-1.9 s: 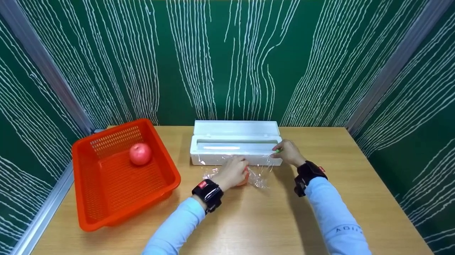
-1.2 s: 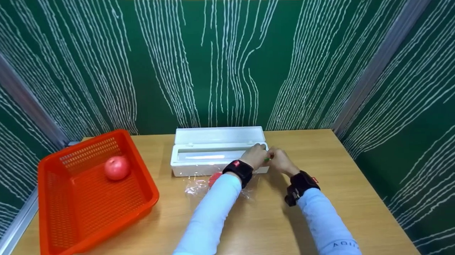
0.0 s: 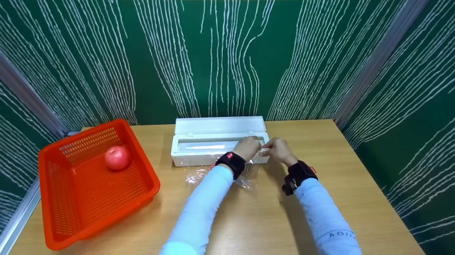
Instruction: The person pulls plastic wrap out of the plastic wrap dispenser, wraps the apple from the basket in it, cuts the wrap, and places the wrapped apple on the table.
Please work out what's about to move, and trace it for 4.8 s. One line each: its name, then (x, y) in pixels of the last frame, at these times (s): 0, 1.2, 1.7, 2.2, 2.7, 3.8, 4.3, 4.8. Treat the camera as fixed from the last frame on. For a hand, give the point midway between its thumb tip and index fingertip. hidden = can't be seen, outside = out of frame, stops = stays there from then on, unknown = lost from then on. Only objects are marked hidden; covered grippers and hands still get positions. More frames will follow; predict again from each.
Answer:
left hand: (267, 148) (261, 149) (261, 145) (260, 146) (252, 146) (241, 142) (237, 142) (229, 140)

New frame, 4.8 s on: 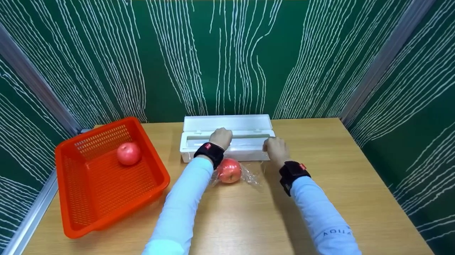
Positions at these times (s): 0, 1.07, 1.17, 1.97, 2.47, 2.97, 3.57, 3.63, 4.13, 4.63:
sheet of clear plastic wrap: (234, 171) (234, 171) (234, 171) (234, 171) (234, 171) (234, 171) (234, 171) (234, 171) (234, 171) (245, 176)
left hand: (236, 138) (217, 137) (216, 137) (212, 137) (207, 138) (202, 138) (200, 140) (200, 139) (196, 142) (248, 163)

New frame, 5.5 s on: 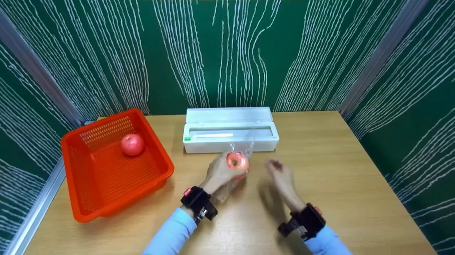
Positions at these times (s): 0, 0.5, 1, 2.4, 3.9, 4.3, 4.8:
red apple: (237, 163) (243, 177) (242, 177) (246, 180) (243, 183) (238, 187) (238, 185)
sheet of clear plastic wrap: (237, 165) (242, 178) (240, 179) (243, 182) (242, 185) (236, 188) (236, 185)
left hand: (250, 163) (242, 167) (239, 181) (240, 187) (235, 181) (235, 182) (239, 177)
right hand: (274, 157) (253, 173) (256, 173) (262, 174) (256, 178) (252, 181) (253, 181)

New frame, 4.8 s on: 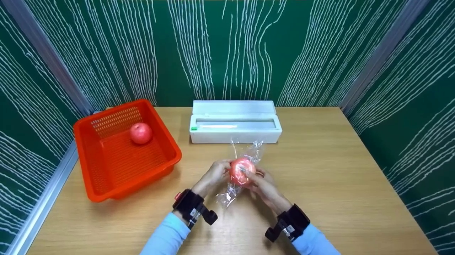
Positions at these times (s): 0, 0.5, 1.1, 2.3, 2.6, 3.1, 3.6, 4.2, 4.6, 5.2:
red apple: (242, 171) (242, 170) (240, 178) (253, 171) (253, 171) (247, 171) (244, 174) (248, 169) (243, 175) (239, 181)
sheet of clear plastic wrap: (241, 172) (243, 168) (249, 173) (250, 169) (253, 169) (249, 169) (251, 172) (253, 168) (251, 172) (246, 177)
left hand: (244, 164) (250, 172) (249, 174) (226, 158) (233, 163) (225, 157) unknown
right hand: (257, 168) (254, 171) (253, 175) (268, 168) (268, 168) (261, 170) (261, 171) (263, 168) (257, 172) (261, 177)

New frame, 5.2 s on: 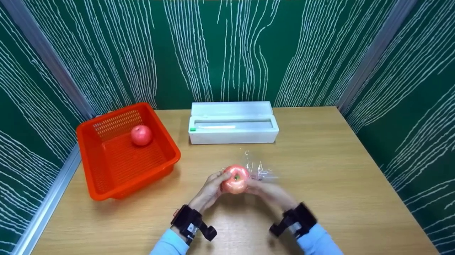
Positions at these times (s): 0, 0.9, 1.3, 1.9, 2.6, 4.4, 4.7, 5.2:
red apple: (236, 179) (223, 180) (222, 182) (222, 182) (226, 184) (228, 173) (233, 174) (234, 173)
sheet of clear plastic wrap: (243, 176) (235, 177) (233, 179) (235, 179) (234, 181) (230, 173) (235, 174) (234, 173)
left hand: (243, 170) (230, 172) (229, 175) (229, 175) (231, 178) (234, 167) (239, 170) (239, 168)
right hand: (257, 175) (269, 163) (267, 167) stops

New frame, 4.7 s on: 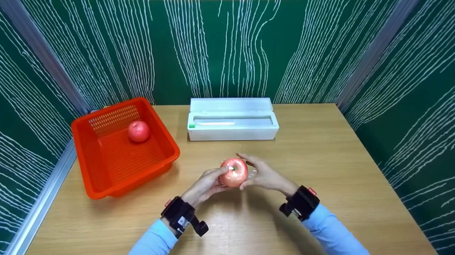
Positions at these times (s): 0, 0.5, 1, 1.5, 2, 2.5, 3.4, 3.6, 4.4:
red apple: (233, 172) (234, 171) (228, 168) (233, 170) (234, 167) (223, 164) (229, 170) (232, 171) (234, 169)
sheet of clear plastic wrap: (235, 172) (235, 171) (235, 169) (234, 170) (233, 168) (223, 164) (229, 170) (232, 171) (234, 169)
left hand: (239, 167) (240, 165) (233, 162) (237, 164) (239, 162) (229, 159) (235, 165) (238, 166) (233, 164)
right hand: (248, 169) (246, 169) (266, 161) (255, 169) (240, 170) unknown

